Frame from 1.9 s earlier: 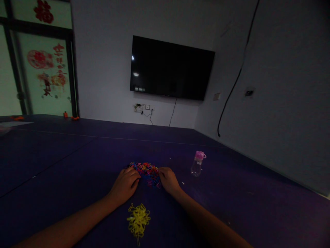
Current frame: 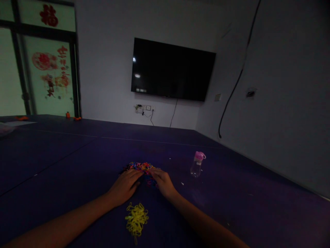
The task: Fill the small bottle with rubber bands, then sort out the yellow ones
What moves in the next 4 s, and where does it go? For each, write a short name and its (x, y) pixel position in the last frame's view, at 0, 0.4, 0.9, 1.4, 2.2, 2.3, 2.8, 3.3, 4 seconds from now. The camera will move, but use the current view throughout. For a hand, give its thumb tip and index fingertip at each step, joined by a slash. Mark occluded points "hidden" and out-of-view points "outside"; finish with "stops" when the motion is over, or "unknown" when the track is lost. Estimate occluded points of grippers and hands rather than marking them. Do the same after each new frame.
left hand: (138, 183)/(145, 175) (137, 184)/(148, 176) (135, 183)/(146, 177) (135, 184)/(143, 182) (133, 178)/(136, 177) (134, 181)/(138, 180) (135, 186)/(143, 183) (135, 184)/(144, 182) (136, 183)/(146, 178)
right hand: (151, 172)/(144, 174) (148, 175)/(142, 179) (146, 177)/(141, 182) (147, 176)/(142, 184) (145, 185)/(138, 183) (145, 185)/(139, 182) (145, 185)/(142, 187) (145, 186)/(140, 183) (145, 184)/(140, 184)

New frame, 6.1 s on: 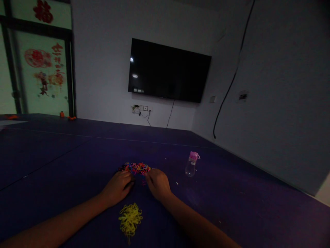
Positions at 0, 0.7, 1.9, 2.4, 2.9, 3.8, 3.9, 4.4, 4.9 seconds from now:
left hand: (132, 183)/(135, 185) (133, 184)/(136, 183) (133, 184)/(137, 186) (133, 185)/(137, 185) (134, 187)/(140, 180) (133, 185)/(138, 179) (133, 185)/(138, 179) (133, 186)/(139, 178) (133, 185)/(138, 181)
right hand: (146, 174)/(146, 181) (147, 174)/(146, 171) (145, 179)/(141, 174) (143, 182)/(140, 175) (142, 183)/(138, 182) (145, 179)/(141, 177) (145, 178)/(142, 175) (143, 183)/(136, 180) (141, 185)/(141, 174)

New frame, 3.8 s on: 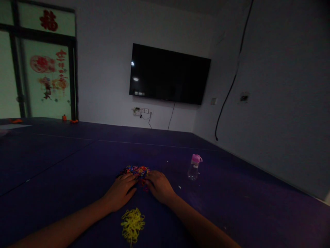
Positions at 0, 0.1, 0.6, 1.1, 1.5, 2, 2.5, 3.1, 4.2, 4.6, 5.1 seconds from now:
right hand: (147, 182)/(143, 180) (147, 182)/(143, 179) (144, 187)/(138, 184) (143, 189)/(143, 177) (143, 187)/(141, 179) (143, 189)/(141, 181) (144, 187)/(141, 180) (145, 186)/(141, 181) (144, 187)/(141, 181) (145, 185)/(142, 184) (145, 183)/(143, 186)

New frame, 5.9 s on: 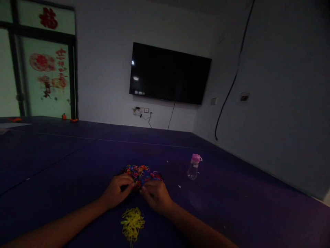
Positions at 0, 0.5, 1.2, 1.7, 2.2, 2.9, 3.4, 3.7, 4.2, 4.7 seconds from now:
left hand: (134, 183)/(135, 191) (137, 195)/(132, 210) (133, 188)/(138, 189) (132, 188)/(140, 187) (132, 188)/(141, 183) (132, 188)/(140, 183) (132, 188)/(140, 183) (132, 187)/(140, 181) (133, 187)/(140, 184) (134, 186)/(136, 186)
right hand: (141, 189)/(140, 198) (141, 186)/(140, 200) (139, 190)/(134, 189) (142, 188)/(136, 183) (142, 188)/(136, 178) (143, 187)/(137, 179) (145, 184)/(140, 177) (146, 183)/(141, 176) (143, 187)/(136, 181) (144, 186)/(137, 188)

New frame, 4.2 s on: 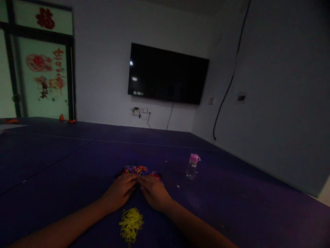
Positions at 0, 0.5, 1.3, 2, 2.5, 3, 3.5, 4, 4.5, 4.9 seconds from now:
left hand: (132, 188)/(140, 184) (133, 187)/(135, 187) (132, 186)/(135, 184) (133, 186)/(136, 182) (132, 186)/(136, 183) (133, 187)/(136, 182) (132, 184)/(137, 181) (133, 188)/(140, 187) (136, 191)/(141, 194) (135, 192)/(140, 195)
right hand: (142, 188)/(135, 182) (143, 187)/(137, 189) (144, 186)/(139, 188) (141, 189)/(135, 180) (141, 189)/(136, 179) (140, 188)/(137, 179) (141, 189)/(137, 178) (142, 187)/(136, 179) (142, 188)/(138, 189) (141, 188)/(140, 191)

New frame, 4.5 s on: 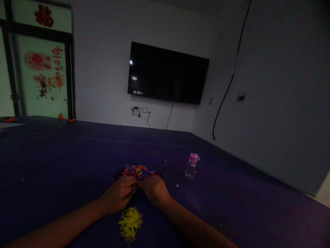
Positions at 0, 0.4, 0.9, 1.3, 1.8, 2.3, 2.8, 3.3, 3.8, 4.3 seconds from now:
left hand: (135, 190)/(140, 193) (135, 191)/(139, 194) (130, 182)/(131, 186) (123, 174)/(129, 172) (129, 180)/(132, 176) (132, 183)/(135, 176) (136, 189)/(142, 181) (135, 188)/(138, 181) stops
right hand: (141, 187)/(138, 188) (140, 187)/(140, 190) (140, 202)/(139, 201) (137, 213)/(134, 215) (144, 179)/(140, 179) (143, 180)/(138, 180) (140, 179)/(136, 173) (142, 179)/(137, 179) (145, 173)/(142, 178) (142, 177)/(137, 177)

